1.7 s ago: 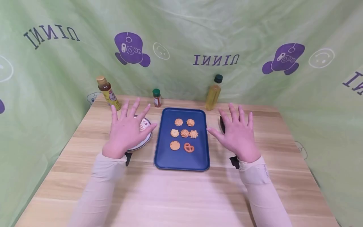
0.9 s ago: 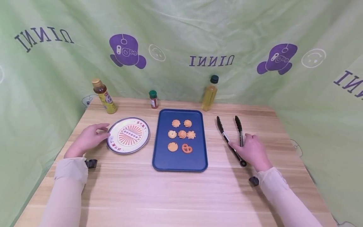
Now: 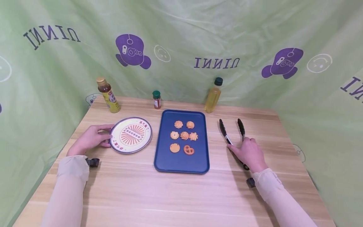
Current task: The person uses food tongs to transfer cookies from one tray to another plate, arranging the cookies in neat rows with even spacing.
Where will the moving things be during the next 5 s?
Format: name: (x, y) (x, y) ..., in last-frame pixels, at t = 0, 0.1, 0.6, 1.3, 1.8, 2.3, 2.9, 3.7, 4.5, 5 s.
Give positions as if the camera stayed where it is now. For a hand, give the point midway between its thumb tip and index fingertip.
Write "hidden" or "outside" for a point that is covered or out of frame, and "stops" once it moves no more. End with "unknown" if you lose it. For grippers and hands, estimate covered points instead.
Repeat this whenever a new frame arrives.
black and steel food tongs: (237, 143) (237, 144) (237, 142) (221, 137) (210, 135) (203, 133) (200, 133) (199, 132) (174, 128) (155, 129)
round swirl cookie: (179, 124) (179, 124) (179, 124) (179, 124) (179, 124) (179, 124) (179, 124) (178, 124) (153, 120) (133, 122)
right hand: (238, 148) (239, 148) (241, 143) (222, 139) (212, 137) (205, 135) (202, 136) (201, 137) (175, 131) (158, 134)

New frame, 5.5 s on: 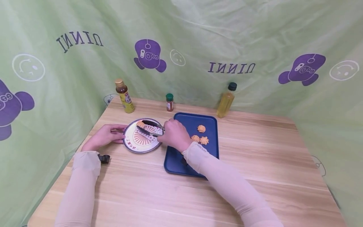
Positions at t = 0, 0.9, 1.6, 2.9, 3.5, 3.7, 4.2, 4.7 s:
black and steel food tongs: (160, 132) (162, 132) (189, 133) (223, 141) stops
right hand: (163, 138) (166, 139) (191, 139) (225, 144) stops

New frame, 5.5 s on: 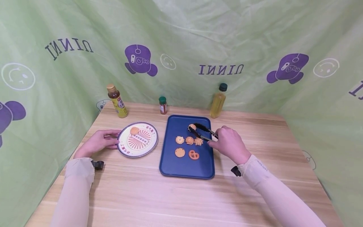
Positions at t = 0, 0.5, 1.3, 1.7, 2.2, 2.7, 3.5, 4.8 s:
black and steel food tongs: (212, 137) (203, 135) (176, 135) (167, 137) (163, 137) (163, 138) (167, 140) (199, 145)
ridged swirl cookie: (192, 127) (182, 125) (156, 127) (148, 129) (145, 130) stops
right hand: (214, 141) (205, 140) (177, 141) (168, 142) (164, 144) (164, 145) (169, 145) (201, 148)

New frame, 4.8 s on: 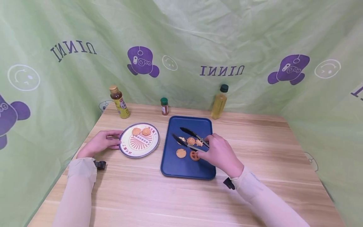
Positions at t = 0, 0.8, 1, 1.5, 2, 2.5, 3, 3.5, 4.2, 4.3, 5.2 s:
black and steel food tongs: (200, 146) (203, 149) (203, 149) (202, 147) (202, 147) (202, 146) (201, 145) (201, 145) (183, 138) (181, 138) (152, 144)
pale flower-shaped cookie: (181, 140) (181, 140) (181, 140) (181, 140) (181, 140) (181, 139) (180, 138) (180, 137) (163, 132) (160, 131) (132, 138)
right hand: (202, 148) (205, 154) (204, 153) (203, 151) (203, 151) (203, 150) (202, 150) (202, 149) (184, 143) (181, 142) (153, 151)

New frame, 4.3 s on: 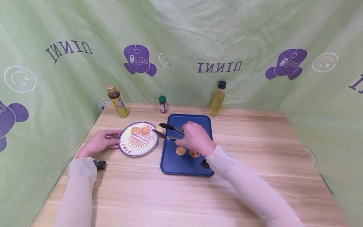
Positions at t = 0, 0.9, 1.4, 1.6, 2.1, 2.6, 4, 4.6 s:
black and steel food tongs: (180, 136) (151, 142) (148, 143) (149, 143) (157, 145) (174, 147) (211, 148) (213, 150)
pale flower-shaped cookie: (159, 130) (131, 138) (130, 139) stops
right hand: (180, 140) (153, 149) (149, 150) (150, 150) (159, 151) (176, 151) (213, 151) (214, 152)

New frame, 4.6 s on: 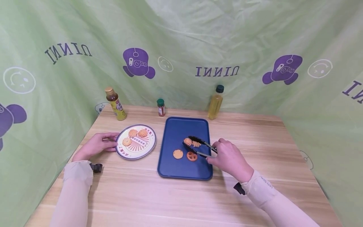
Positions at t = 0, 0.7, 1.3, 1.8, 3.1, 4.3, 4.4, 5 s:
black and steel food tongs: (210, 153) (209, 152) (207, 151) (206, 150) (172, 147) (156, 147) (156, 147) (163, 148)
rosette swirl cookie: (188, 142) (187, 141) (185, 141) (185, 140) (151, 140) (137, 141) stops
right hand: (212, 155) (211, 154) (208, 154) (208, 153) (173, 151) (158, 153) (158, 153) (164, 151)

